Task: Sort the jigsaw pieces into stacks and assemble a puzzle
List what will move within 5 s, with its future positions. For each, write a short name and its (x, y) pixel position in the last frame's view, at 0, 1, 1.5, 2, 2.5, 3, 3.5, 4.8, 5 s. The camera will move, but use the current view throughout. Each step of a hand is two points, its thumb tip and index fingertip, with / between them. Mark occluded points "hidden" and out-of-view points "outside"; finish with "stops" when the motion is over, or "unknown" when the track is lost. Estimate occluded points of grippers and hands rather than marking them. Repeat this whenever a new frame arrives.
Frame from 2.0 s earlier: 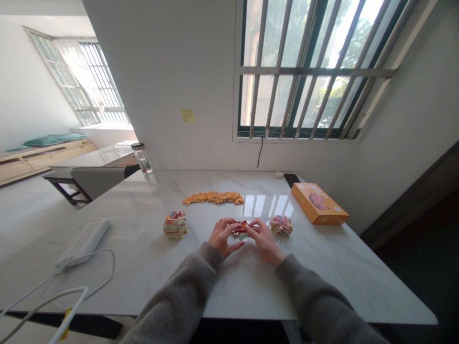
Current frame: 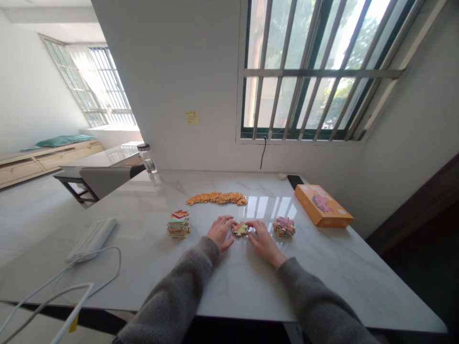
pink and lime jigsaw piece: (240, 228) (245, 233) (244, 233) (244, 231) (284, 220) (284, 222) (284, 222) hidden hidden
teal multicolored jigsaw piece: hidden hidden hidden hidden (240, 230) (240, 230) (246, 232) (285, 221) (285, 221)
left hand: (230, 236)/(237, 226) (236, 233)/(240, 229) (240, 243)/(243, 228) (242, 237)/(241, 229) (236, 240)/(238, 226) (237, 237)/(238, 229) (240, 240)/(243, 235) (244, 244)/(245, 237) (243, 240)/(247, 240)
right hand: (250, 234)/(244, 226) (247, 229)/(243, 220) (248, 227)/(245, 223) (250, 237)/(246, 224) (291, 226)/(290, 219) (260, 238)/(253, 232) (253, 243)/(249, 234) (255, 240)/(252, 229) (254, 240)/(249, 232)

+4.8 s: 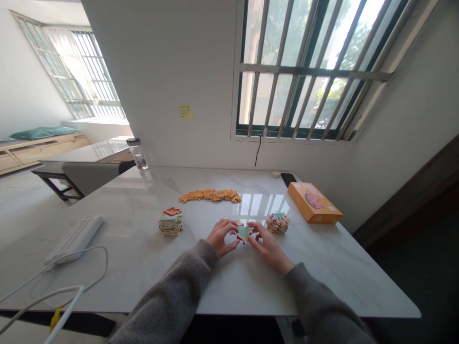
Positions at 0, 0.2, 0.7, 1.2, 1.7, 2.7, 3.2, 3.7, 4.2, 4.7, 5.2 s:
mint green jigsaw piece: (244, 232) (245, 234) (245, 236) (245, 238) (221, 229) (186, 219) (169, 215) stops
pink striped jigsaw piece: hidden hidden hidden hidden (235, 225) (235, 225) (236, 227) (245, 241) (246, 238) (242, 233) (275, 214)
left hand: (237, 241)/(238, 234) (236, 237)/(241, 237) (241, 244)/(242, 233) (243, 248)/(244, 230) (212, 237)/(216, 232) (188, 222)/(191, 220) (233, 232)/(234, 227) (240, 250)/(246, 243) (246, 246)/(246, 233) (237, 242)/(240, 232) (231, 235)/(233, 222)
right hand: (249, 237)/(245, 226) (247, 237)/(242, 229) (247, 234)/(251, 230) (249, 230)/(253, 233) (249, 230)/(248, 228) (246, 237)/(243, 231) (246, 237)/(244, 231) (248, 234)/(244, 224) (248, 232)/(251, 231) (249, 236)/(250, 226) (276, 219)/(277, 213)

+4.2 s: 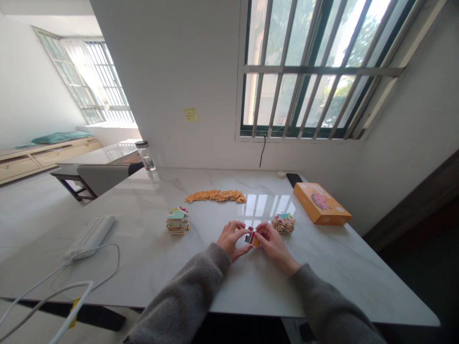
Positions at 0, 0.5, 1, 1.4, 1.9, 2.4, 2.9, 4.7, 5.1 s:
pink striped jigsaw piece: (252, 238) (248, 233) (280, 215) (283, 218) stops
crimson patterned jigsaw piece: hidden hidden (239, 227) (239, 227) (250, 234) (249, 235) (249, 242) (178, 212) (174, 212)
left hand: (251, 246)/(251, 233) (243, 242)/(246, 232) (237, 235)/(238, 223) (238, 235)/(237, 225) (246, 243)/(244, 232) (249, 244)/(246, 236) (244, 250)/(252, 239) (166, 206)/(179, 209) (165, 208)/(174, 210)
right hand: (254, 232)/(256, 232) (254, 236)/(256, 227) (282, 220)/(283, 214) (288, 219)/(287, 216) (253, 235)/(250, 225) (251, 236)/(249, 224) (253, 235)/(250, 220) (190, 206)/(183, 204) (187, 208)/(180, 211)

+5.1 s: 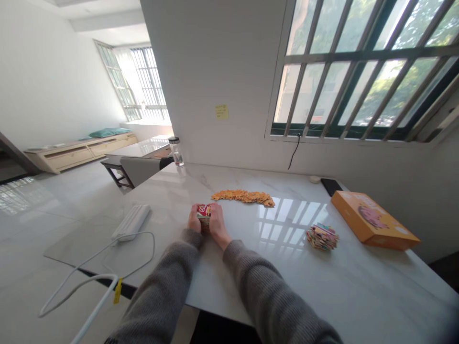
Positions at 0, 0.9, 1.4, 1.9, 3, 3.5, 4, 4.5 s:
bunch of orange-backed jigsaw pieces: (229, 195) (228, 196) (238, 198) (250, 208) (261, 223) (260, 225) (258, 225) (263, 234)
left hand: (195, 204)/(202, 207) (192, 214)/(193, 208) (195, 218)/(198, 213) (239, 237)/(244, 231) (251, 210)/(256, 212) (254, 216)/(256, 210) (253, 211)/(256, 209) (262, 245)/(264, 224)
right hand: (215, 206)/(208, 208) (216, 206)/(213, 200) (221, 198)/(221, 196) (236, 211)/(235, 207) (276, 223)/(270, 214) (262, 221)/(263, 210) (257, 232)/(262, 207) (271, 247)/(264, 216)

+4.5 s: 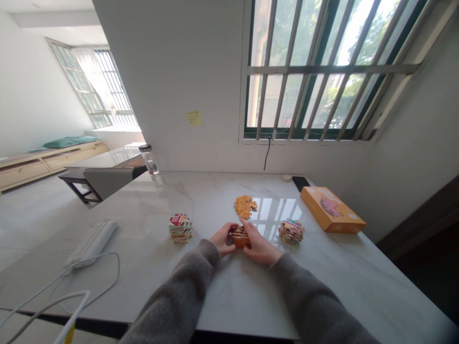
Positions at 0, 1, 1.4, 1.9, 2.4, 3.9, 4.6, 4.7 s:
bunch of orange-backed jigsaw pieces: (239, 236) (244, 236) (241, 239) (242, 240) stops
dark multicolored jigsaw piece: hidden hidden hidden hidden (246, 228) (289, 226) stops
dark teal jigsaw edge piece: hidden hidden hidden hidden (239, 258) (239, 258) (241, 263) (247, 268)
left hand: (238, 247)/(239, 227) (239, 248)/(244, 230) (238, 248)/(242, 231) (237, 245)/(240, 231) (239, 237)/(238, 224) (234, 235)/(238, 233) (233, 237)/(237, 237) (232, 238)/(237, 239)
right hand: (246, 248)/(238, 218) (245, 229)/(242, 225) (244, 237)/(238, 230) (249, 229)/(242, 223) (247, 227)/(250, 225) (291, 232)/(287, 230) (252, 261)/(247, 263) (258, 263)/(252, 265)

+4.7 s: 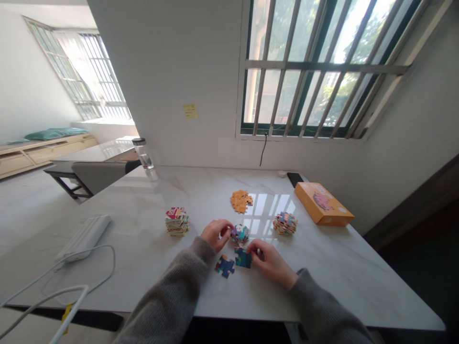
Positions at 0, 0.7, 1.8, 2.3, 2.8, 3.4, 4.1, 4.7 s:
navy and orange jigsaw piece: (225, 267) (227, 262) (288, 217) stops
dark teal jigsaw edge piece: (243, 258) (252, 254) (252, 254) (253, 253) (250, 257) (241, 257) (178, 212) (176, 213)
left hand: (229, 231)/(233, 231) (220, 268)/(222, 254) (235, 258)/(238, 253) (234, 258)/(237, 256) (241, 271)/(244, 251) (237, 266)/(239, 257) (175, 221)/(178, 213) (168, 220)/(174, 213)
right hand: (253, 253)/(247, 255) (257, 248)/(252, 250) (291, 222)/(291, 216) (255, 257)/(250, 243) (250, 268)/(247, 249) (247, 268)/(243, 250) (255, 252)/(247, 242) (256, 247)/(249, 243)

